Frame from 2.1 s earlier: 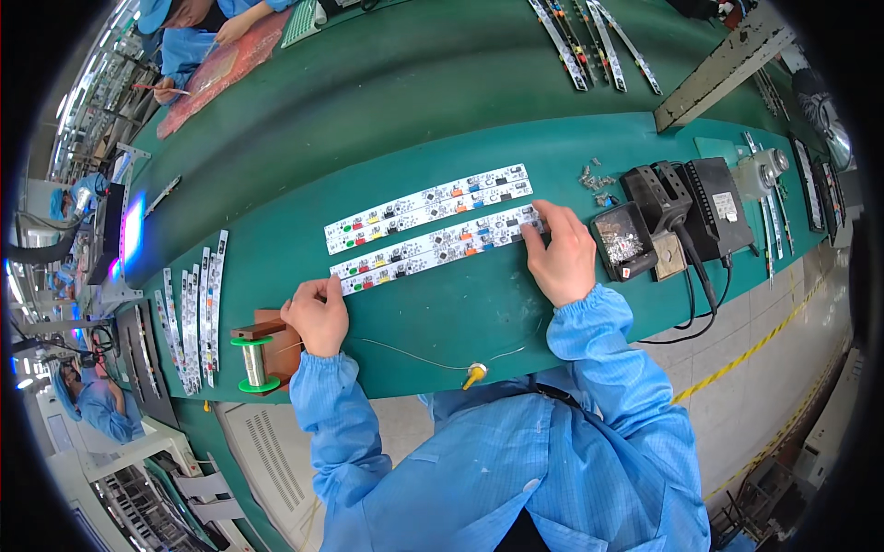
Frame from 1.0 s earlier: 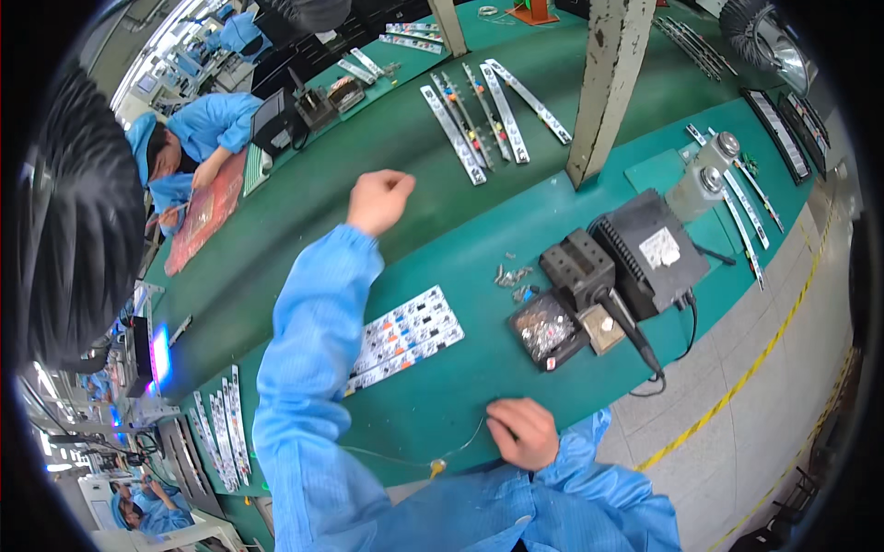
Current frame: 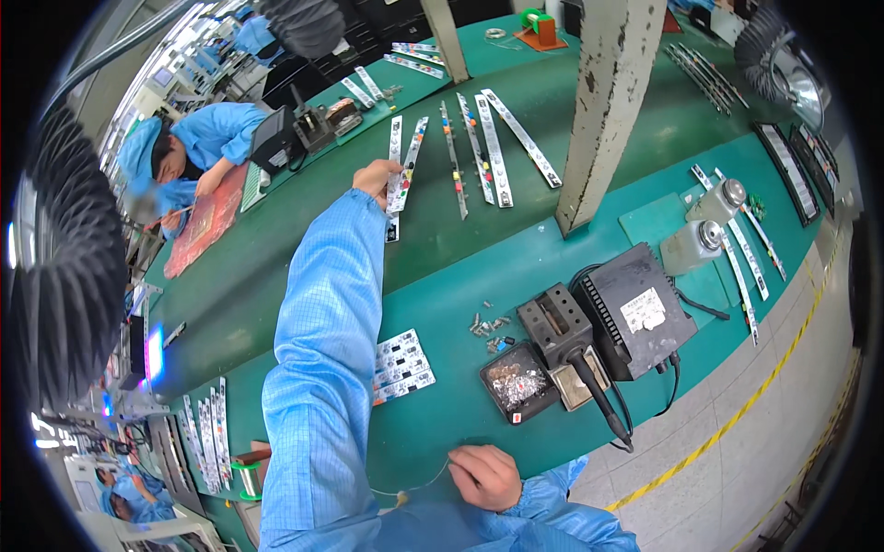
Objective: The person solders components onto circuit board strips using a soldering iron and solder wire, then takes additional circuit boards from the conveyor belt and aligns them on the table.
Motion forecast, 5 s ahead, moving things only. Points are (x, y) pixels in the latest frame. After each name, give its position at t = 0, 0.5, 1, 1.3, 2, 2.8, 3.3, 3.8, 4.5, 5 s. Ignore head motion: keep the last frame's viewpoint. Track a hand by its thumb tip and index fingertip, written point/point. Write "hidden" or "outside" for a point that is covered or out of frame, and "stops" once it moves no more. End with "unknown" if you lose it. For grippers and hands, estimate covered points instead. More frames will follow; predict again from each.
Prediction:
white circuit board strip: (394, 177) (353, 311) (374, 436) (368, 430) (370, 409) (376, 413) (376, 413) (380, 411) (385, 408) (381, 403)
white circuit board strip: (409, 166) (370, 357) (450, 470) (467, 473) (455, 448) (387, 439) (380, 430) (384, 429) (385, 424) (381, 420)
left hand: (398, 165)/(401, 170) (356, 365)/(362, 337) (367, 452)/(369, 434) (382, 432)/(377, 415) (365, 421)/(368, 413) (322, 451)/(322, 444) (321, 447)/(312, 444) (317, 445)/(315, 444) (318, 439)/(316, 438) (311, 434)/(308, 434)
right hand: (454, 467)/(452, 456) (466, 440)/(471, 404) (518, 412)/(512, 385) (534, 420)/(532, 393) (524, 419)/(537, 386) (456, 407)/(464, 385) (449, 405)/(456, 375) stops

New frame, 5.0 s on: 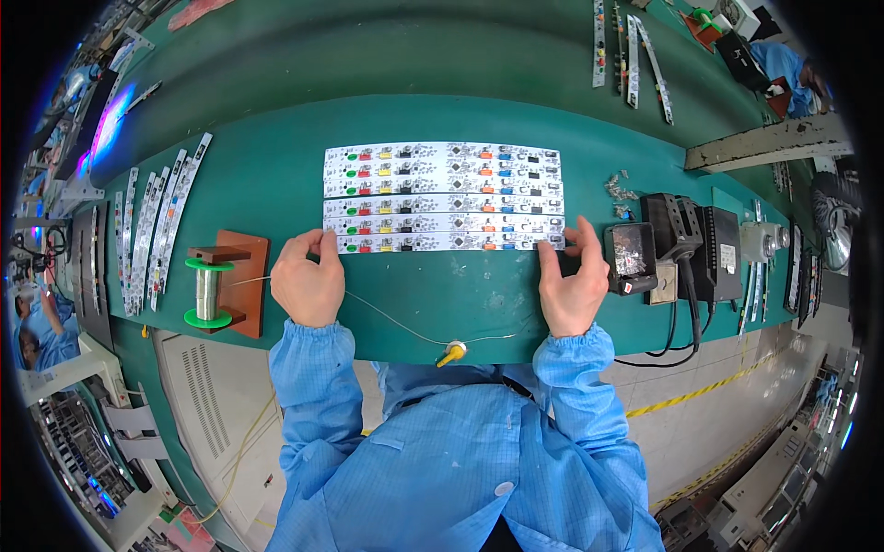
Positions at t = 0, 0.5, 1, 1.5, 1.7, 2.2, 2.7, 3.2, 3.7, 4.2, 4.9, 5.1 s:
white circuit board strip: (599, 43) (599, 43) (568, 36) (564, 42) (560, 43) (557, 36) (556, 30) (570, 190) (492, 303) (536, 235) (454, 263) (457, 261)
white circuit board strip: (620, 50) (620, 50) (620, 50) (620, 50) (620, 50) (599, 53) (594, 40) (579, 211) (486, 312) (536, 248) (468, 280) (470, 280)
thin silver solder wire: (407, 330) (407, 330) (407, 330) (407, 330) (407, 330) (407, 330) (407, 330) (407, 330) (407, 330) (374, 306) (379, 368) (379, 368)
left hand: (327, 234)/(318, 235) (364, 170)/(364, 159) (577, 28)/(550, 28) (585, 25)/(564, 16) (582, 21)/(556, 9) (574, 21)/(547, 12) (574, 21)/(558, 18) (540, 204)/(552, 177) (464, 320)/(481, 300) (482, 356)/(487, 341) (330, 307)/(316, 295) (336, 287)/(321, 276)
right hand: (545, 249)/(580, 220) (537, 289)/(565, 265) (528, 330)/(544, 314) (528, 341)/(540, 321) (528, 341)/(540, 321) (529, 338)/(541, 324) (526, 336)/(539, 321) (610, 319)/(621, 290) (607, 301)/(596, 292) (657, 296)/(644, 287) (584, 269)/(576, 269) (581, 265)/(576, 265)

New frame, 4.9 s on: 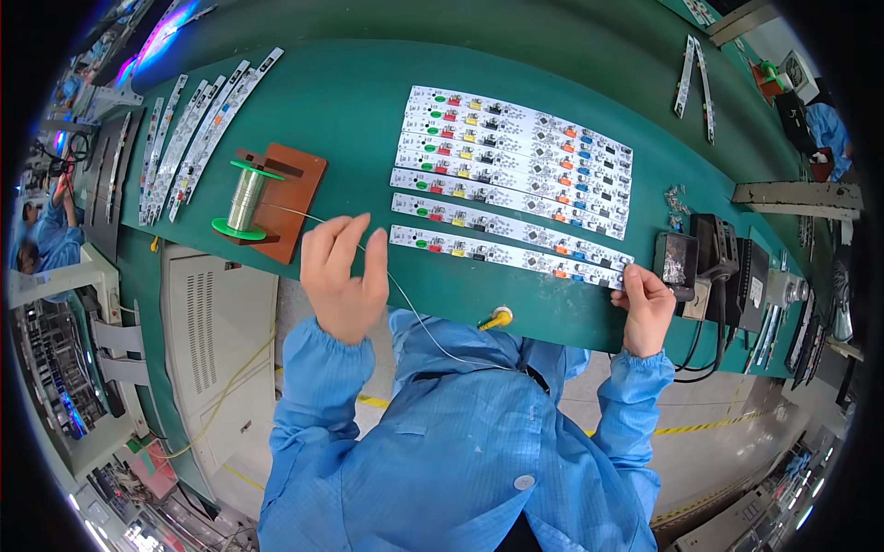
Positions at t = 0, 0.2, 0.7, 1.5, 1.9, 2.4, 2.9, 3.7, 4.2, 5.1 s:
white circuit board strip: (511, 257) (513, 257) (497, 255) (494, 246) stops
white circuit board strip: (685, 76) (685, 76) (685, 76) (685, 76) (685, 76) (666, 62) (671, 70) (678, 77) (715, 224) (534, 277)
white circuit board strip: (706, 90) (706, 90) (706, 90) (706, 90) (706, 90) (706, 90) (706, 90) (708, 91) (740, 246) (534, 296)
left hand: (383, 243)/(372, 226) (389, 226)/(376, 211) (383, 207)/(376, 203) (384, 227)/(375, 224) (393, 203)/(387, 193) (660, 69)/(638, 59) (672, 70)/(656, 59) (684, 70)/(668, 61) (657, 209)/(663, 201) (505, 309)/(517, 293)
right hand: (632, 267)/(622, 267) (630, 263)/(624, 263) (613, 258)/(623, 253) (607, 273)/(623, 260) (606, 283)/(625, 271) (592, 309)/(608, 301) (589, 317)/(605, 307) (590, 316)/(609, 307) (643, 328)/(645, 308) (624, 307)/(627, 297)

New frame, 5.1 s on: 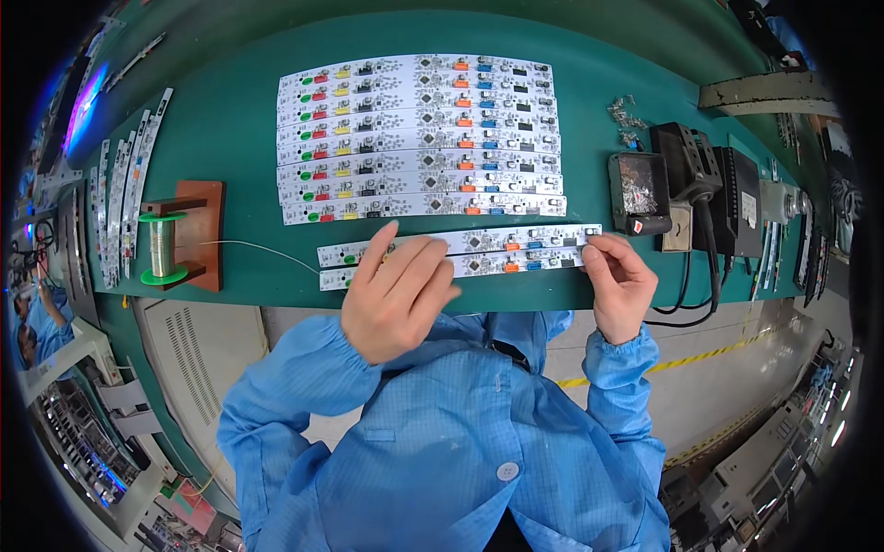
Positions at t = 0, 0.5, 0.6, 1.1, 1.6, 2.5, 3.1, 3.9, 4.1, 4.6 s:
white circuit board strip: (460, 241) (461, 243) (460, 243) (447, 230) stops
white circuit board strip: (463, 265) (456, 268) (455, 269) (451, 273) (456, 266) (447, 270) (440, 272) (446, 264) (457, 272) (457, 272)
thin silver solder wire: (297, 259) (297, 259) (297, 259) (297, 259) (297, 259) (318, 335) (313, 336) (313, 336) (300, 341) (316, 354)
left hand: (435, 285)/(440, 265) (324, 275)/(315, 270) (326, 271)/(319, 269) (310, 254)/(304, 252) (298, 281)/(292, 281) (448, 362)/(453, 356) (438, 360)/(446, 356) (447, 354)/(456, 350) (457, 369)/(467, 361) (465, 374)/(477, 365)
right hand: (587, 252)/(590, 239) (594, 254)/(598, 241) (592, 256)/(596, 242) (584, 254)/(595, 236) (598, 260)/(606, 241) (557, 257)/(560, 245) (526, 265)/(525, 255) (510, 274)/(507, 253) (514, 318)/(517, 297) (507, 366)/(513, 367)

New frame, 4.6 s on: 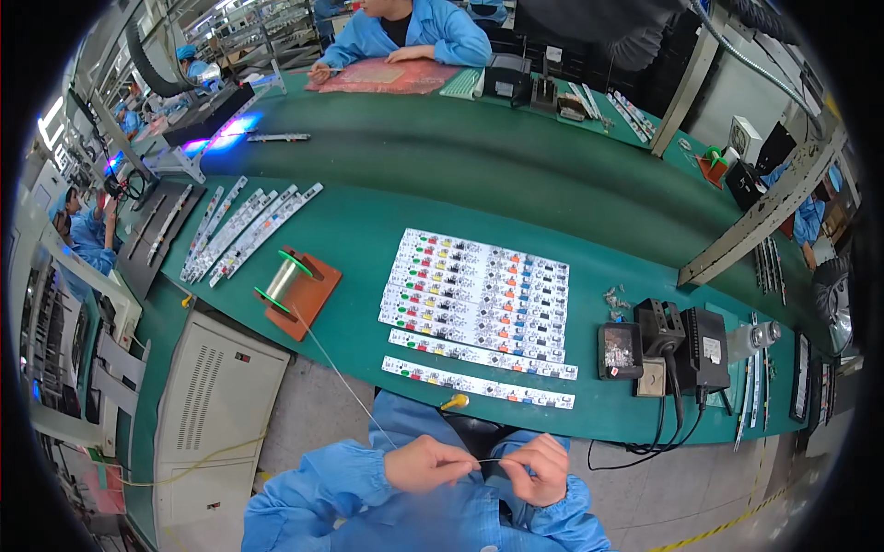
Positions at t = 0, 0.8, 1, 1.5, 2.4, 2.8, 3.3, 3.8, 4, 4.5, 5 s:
soldering iron with black handle: (674, 384) (674, 384) (681, 369) (569, 421) (606, 416) (598, 407) (596, 406) (597, 406) (600, 405) (618, 401) (586, 410)
thin silver solder wire: (362, 404) (390, 401) (397, 403) (402, 410) (409, 396) (407, 394) (404, 397) (404, 397) (403, 396) (392, 404) (375, 393)
left hand: (465, 467)/(475, 467) (485, 454)/(493, 451) (502, 455)/(503, 452) (524, 463)/(522, 460) (519, 421)/(512, 421) (517, 416)/(510, 417) (519, 416)/(514, 415) (519, 417)/(515, 416) (519, 417)/(515, 416) (515, 456)/(512, 453) (481, 438)/(479, 434)
right hand: (501, 462)/(507, 459) (691, 390)/(690, 372) (689, 362)/(686, 347) (548, 451)/(578, 426) (618, 411)/(614, 409) (607, 400)/(604, 400) (607, 397)/(603, 398) (608, 397)/(603, 397) (615, 397)/(608, 398) (605, 433)/(621, 405) (568, 443)/(592, 417)

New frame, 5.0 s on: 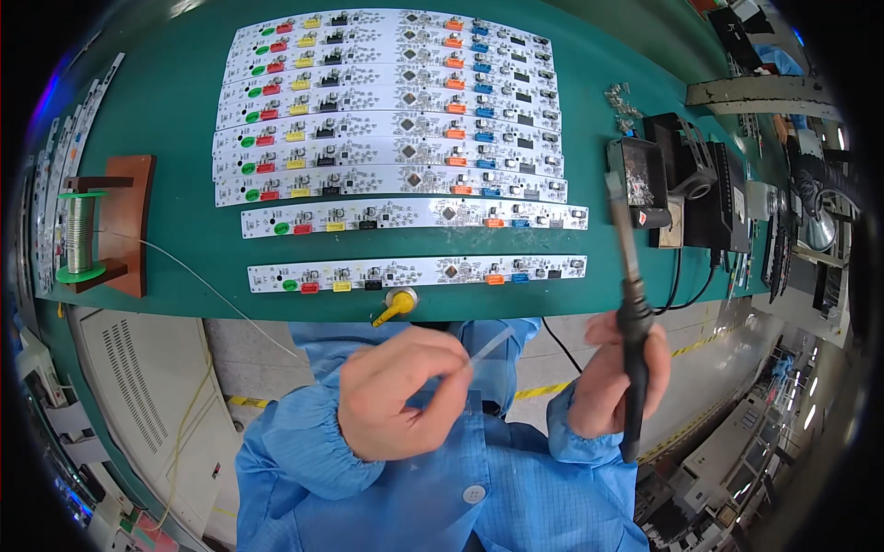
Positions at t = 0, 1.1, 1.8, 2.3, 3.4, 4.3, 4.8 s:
white circuit board strip: (418, 272) (418, 272) (418, 272) (418, 272) (430, 285) (453, 265) (460, 269)
soldering iron with black handle: (634, 315) (512, 366) (581, 360) (650, 246) (640, 289) (645, 250) (656, 250)
thin silver solder wire: (269, 335) (265, 336) (270, 338) (263, 336) (306, 349) stops
left hand: (461, 371)/(459, 370) (444, 318)/(440, 319) (450, 323)/(442, 330) (441, 390)/(446, 384) (192, 286)/(190, 258) (257, 325)/(250, 297) (256, 317)/(258, 301)
right hand: (610, 373)/(653, 336) (506, 389)/(500, 376) (572, 388)/(578, 369) (626, 284)/(645, 255) (574, 304)/(649, 309) (613, 282)/(647, 255) (620, 283)/(658, 258)

